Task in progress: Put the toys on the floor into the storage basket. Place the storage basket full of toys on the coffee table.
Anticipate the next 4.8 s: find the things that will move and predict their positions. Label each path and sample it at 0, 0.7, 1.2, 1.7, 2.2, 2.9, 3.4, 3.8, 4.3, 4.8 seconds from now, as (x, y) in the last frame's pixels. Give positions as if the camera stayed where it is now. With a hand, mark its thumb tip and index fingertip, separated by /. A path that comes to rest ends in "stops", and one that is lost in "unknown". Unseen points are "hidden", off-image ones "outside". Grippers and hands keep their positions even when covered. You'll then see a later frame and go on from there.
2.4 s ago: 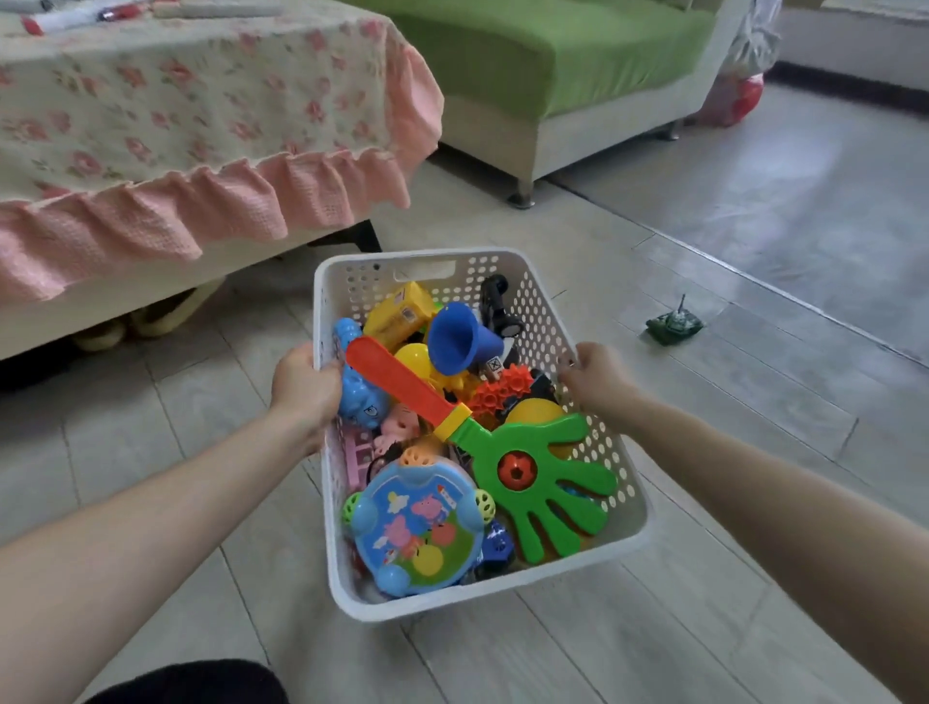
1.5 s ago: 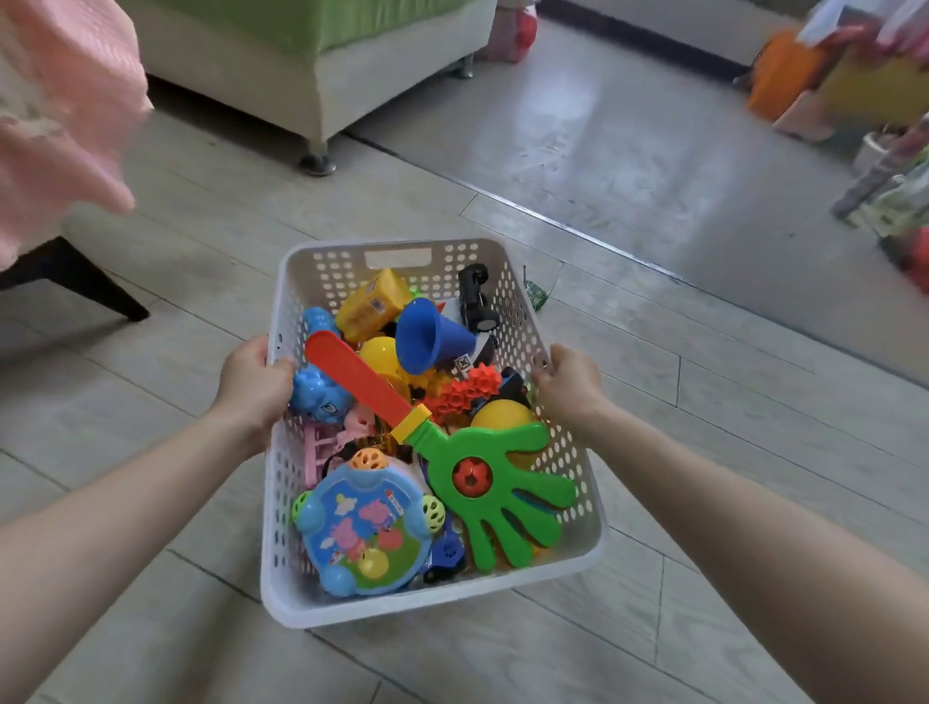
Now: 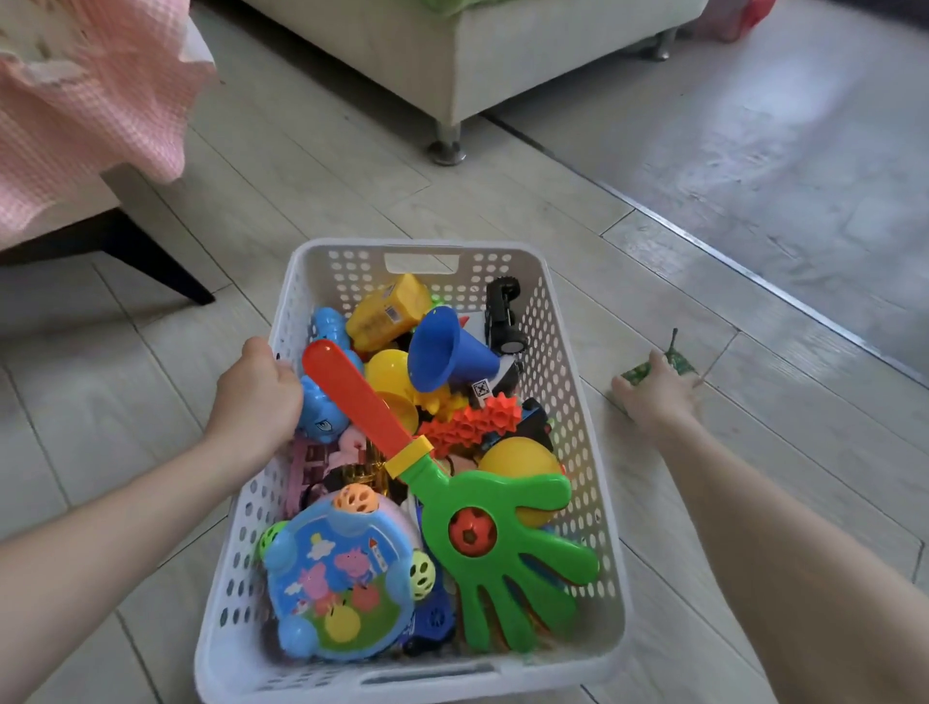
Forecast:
white perforated toy basket: (417, 467) (421, 464) (425, 456) (431, 457) (431, 345) hidden hidden hidden hidden hidden
green toy tank: (660, 373) (631, 299) (482, 416) hidden hidden hidden hidden hidden hidden hidden
left hand: (275, 356)/(275, 369) (279, 354)/(280, 370) (275, 354)/(275, 369) (292, 405)/(296, 380) (191, 291)/(224, 213) unknown
right hand: (621, 377)/(651, 360) (645, 313)/(628, 296) (496, 403)/(490, 380) (555, 417)/(542, 406) (663, 286)/(639, 276) unknown

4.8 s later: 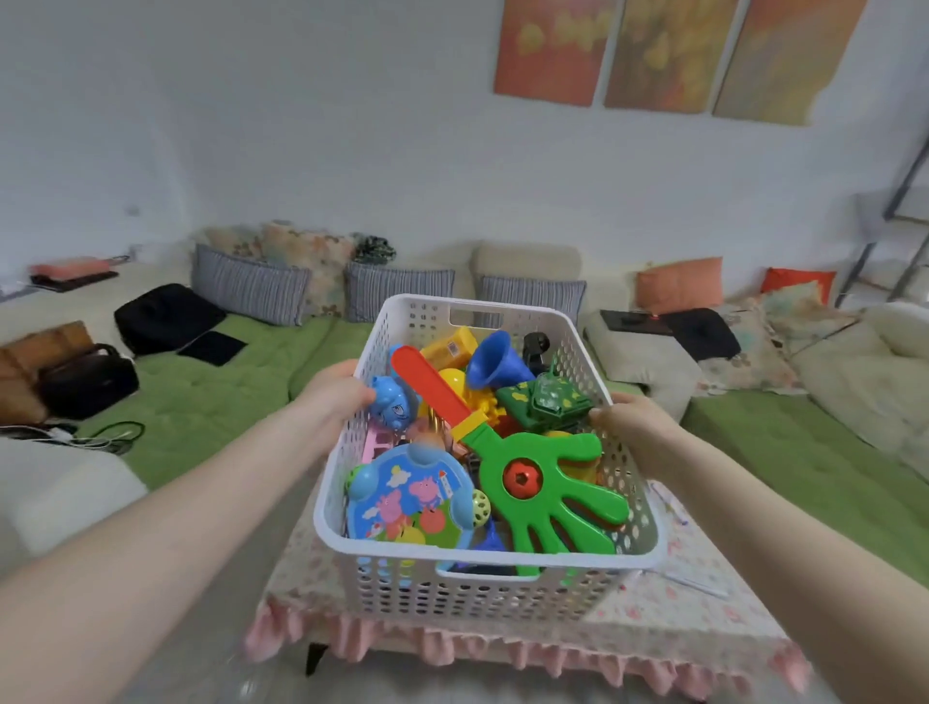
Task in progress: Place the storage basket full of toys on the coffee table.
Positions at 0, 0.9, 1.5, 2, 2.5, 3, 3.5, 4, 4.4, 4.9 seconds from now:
white perforated toy basket: (483, 453) (323, 381) (289, 388) (315, 445) (328, 493) (333, 501) (340, 504) (342, 501) (341, 494) (339, 489)
left hand: (368, 398)/(384, 369) (236, 357)/(248, 339) (232, 363)/(243, 347) (262, 422)/(273, 409) (282, 474)/(290, 464) (289, 481)/(296, 472) (296, 485)/(301, 475) (299, 483)/(303, 477) (301, 480)/(300, 486) (309, 445)/(310, 449)
right hand: (595, 420)/(583, 412) (403, 350)/(401, 349) (361, 379)/(362, 383) (381, 434)/(382, 438) (389, 485)/(382, 485) (392, 494)/(391, 495) (398, 497)/(397, 497) (399, 497)/(401, 496) (394, 489)/(401, 491) (391, 453)/(405, 455)

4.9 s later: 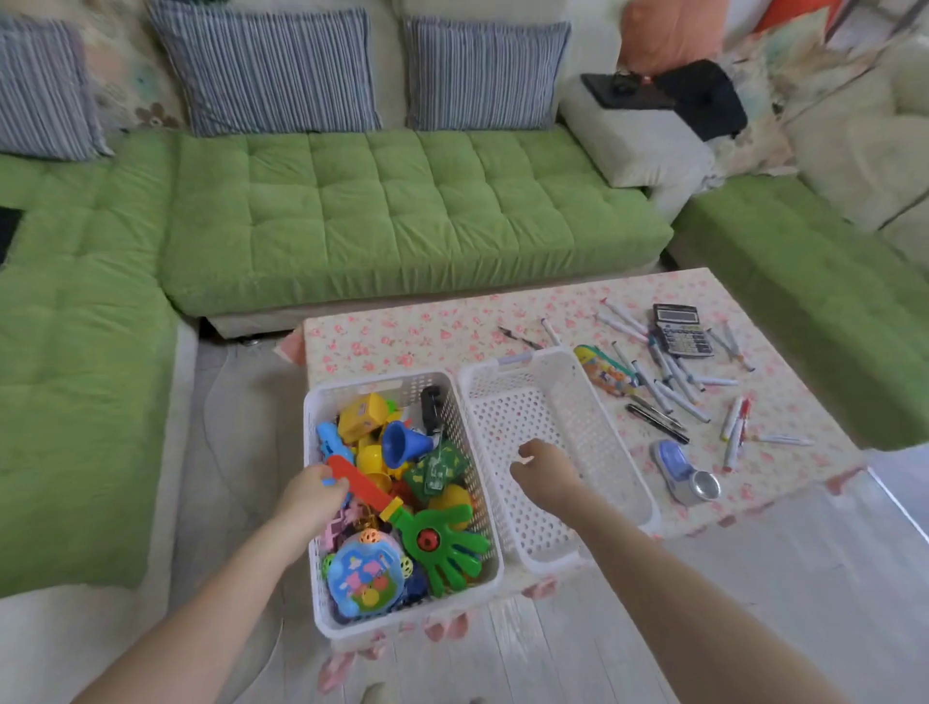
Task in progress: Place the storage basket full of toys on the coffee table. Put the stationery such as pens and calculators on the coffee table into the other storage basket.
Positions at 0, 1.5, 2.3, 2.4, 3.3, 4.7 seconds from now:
white basket with grey handles: (549, 450) (549, 450) (559, 449) (563, 438) (582, 252) (498, 324)
left hand: (344, 477)/(346, 477) (525, 442)/(535, 442) (508, 452)/(523, 447) (516, 438)/(524, 443) (560, 209)/(547, 147) (483, 300)/(485, 262)
right hand: (518, 459)/(523, 441) (653, 401)/(651, 390) (634, 429)/(631, 431) (644, 415)/(638, 415) (706, 238)/(694, 245) (549, 336)/(551, 331)

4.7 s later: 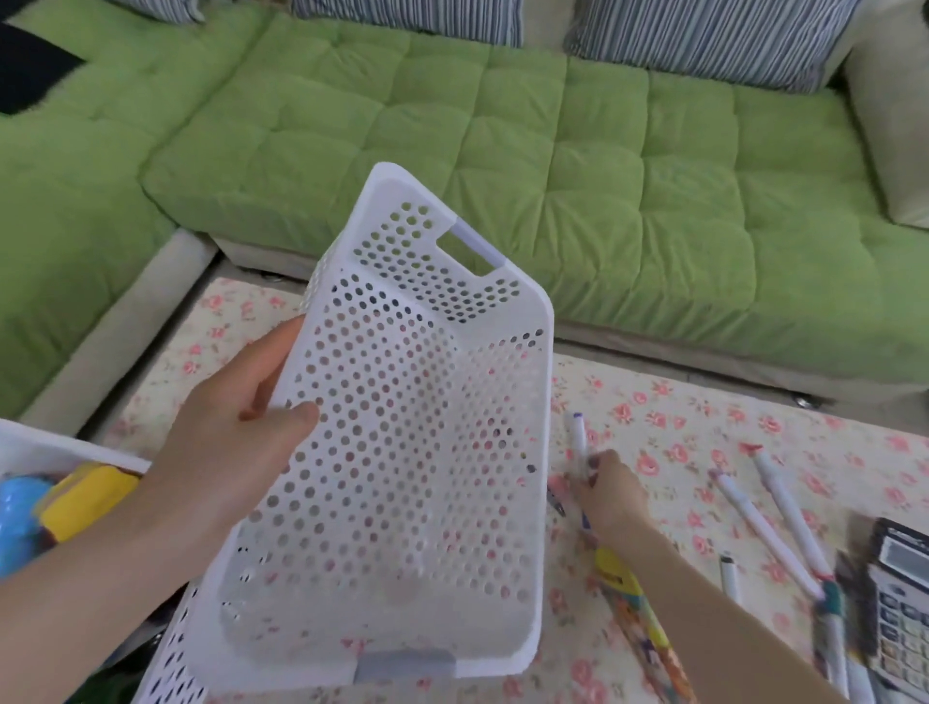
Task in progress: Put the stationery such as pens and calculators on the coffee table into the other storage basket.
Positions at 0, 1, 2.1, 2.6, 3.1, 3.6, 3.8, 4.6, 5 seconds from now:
white basket with grey handles: (392, 450) (493, 533) (585, 607) (613, 634) (621, 624) (620, 637) (617, 636) (670, 541) (656, 517)
blue-capped marker and dark pen: (578, 450) (596, 527) stops
colourful cartoon pencil case: (639, 617) hidden (524, 602) (600, 563) stops
black marker and slim pen: outside outside outside outside outside (675, 664) (565, 634) (547, 556) (547, 556)
grey pen and brown-capped marker: (710, 613) (710, 613) (710, 613) (710, 613) (710, 613) (710, 613) (710, 613) (710, 613) (682, 588)
left hand: (316, 398)/(335, 303) (411, 474)/(456, 363) (489, 531)/(516, 424) (529, 559)/(568, 450) (548, 564)/(593, 454) (560, 574)/(598, 462) (559, 571)/(590, 456) (587, 494)/(638, 388) (587, 475)/(629, 376)
right hand: (574, 480)/(585, 472) (580, 499)/(578, 480) (530, 600)/(525, 586) outside outside (670, 597)/(667, 594) (577, 596)/(590, 572) (756, 643)/(744, 637) (710, 650)/(695, 629)

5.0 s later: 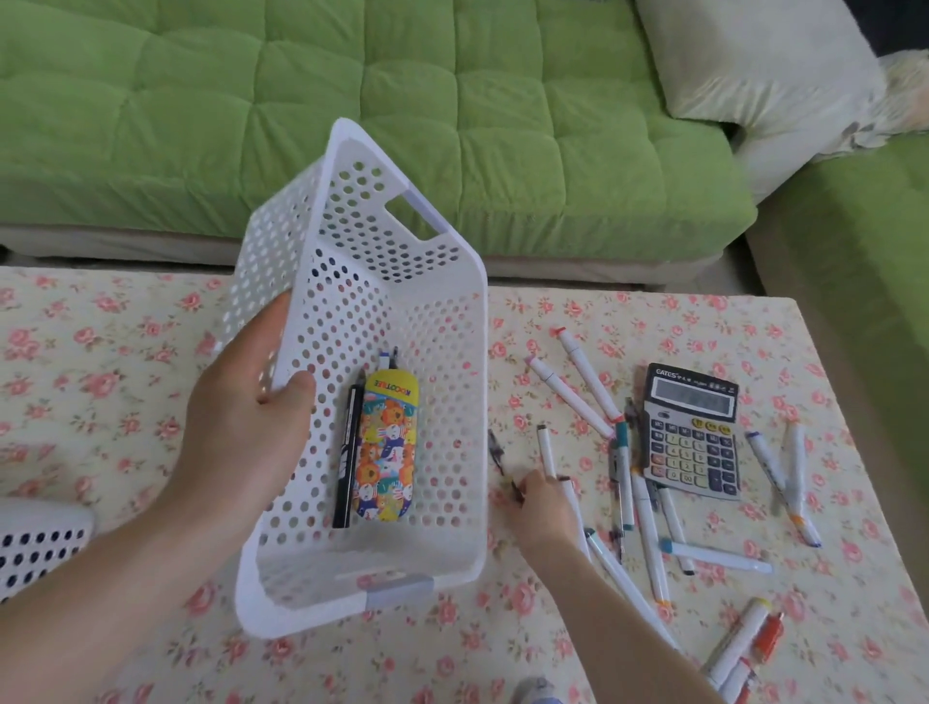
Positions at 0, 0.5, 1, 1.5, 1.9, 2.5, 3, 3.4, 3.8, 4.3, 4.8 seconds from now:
white basket with grey handles: (363, 385) (370, 381) (364, 380) (356, 399) (384, 480) (470, 481) (479, 470) (471, 469) (422, 657) outside outside
grey pen and brown-capped marker: (525, 462) (539, 452) (530, 446) (377, 454) (418, 494) stops
pair of white markers: (607, 559) (607, 559) (607, 559) (607, 559) (594, 579) (619, 559) (625, 502) (471, 517) (457, 511) stops
blue and white lint remover: (537, 692) (537, 692) (537, 692) (537, 692) (537, 692) (537, 692) (537, 692) (537, 692) (537, 692) (546, 694) (551, 623)
left hand: (306, 365)/(313, 263) (328, 352)/(331, 258) (323, 357)/(329, 266) (303, 375)/(303, 270) (351, 438)/(358, 330) (439, 453)/(457, 352) (440, 441)/(463, 350) (426, 440)/(439, 347) (380, 587)/(390, 484) outside outside
right hand: (529, 499)/(522, 487) (557, 484)/(559, 476) (527, 477)/(534, 482) (401, 446)/(410, 449) (569, 546)/(578, 565) (632, 592)/(638, 568) (593, 524)/(609, 541) (466, 510)/(474, 485) (562, 554)/(554, 540) outside outside

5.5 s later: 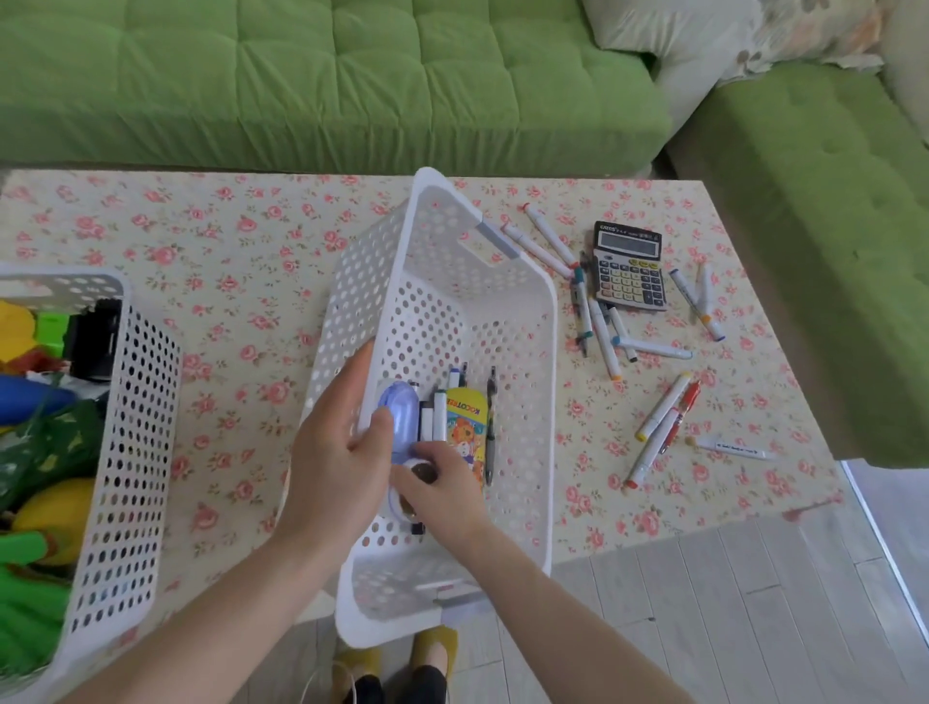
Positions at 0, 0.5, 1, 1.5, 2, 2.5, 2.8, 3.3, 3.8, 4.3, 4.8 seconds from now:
white basket with grey handles: (433, 406) (540, 377) (646, 335) (632, 324) (614, 324) (617, 323) (607, 326) (605, 321) (609, 318) (622, 238) (595, 250)
blue and white lint remover: (404, 450) (476, 423) stops
two white markers and red pen: (663, 424) (663, 424) (662, 416) (667, 389) (686, 384) (689, 400) (701, 379) (646, 307) (649, 248) stops
white marker with light blue cap: (652, 347) (652, 347) (652, 347) (652, 347) (652, 347) (652, 347) (652, 347) (652, 347) (652, 347) (643, 341) (613, 327)
left hand: (385, 401)/(371, 323) (489, 366)/(485, 290) (601, 332)/(605, 269) (594, 316)/(596, 259) (583, 321)/(580, 264) (586, 319)/(586, 258) (580, 321)/(574, 267) (573, 319)/(567, 260) (572, 317)/(567, 251) (585, 262)/(587, 186) (561, 268)/(561, 193)
right hand: (388, 464)/(395, 460) (609, 390)/(598, 390) (653, 447)/(655, 449) (655, 399)/(669, 401) (649, 390)/(655, 397) (666, 432)/(675, 430) (664, 414)/(679, 406) (599, 358)/(601, 348) (630, 344)/(617, 342) (655, 334)/(653, 334) (627, 336)/(628, 336)

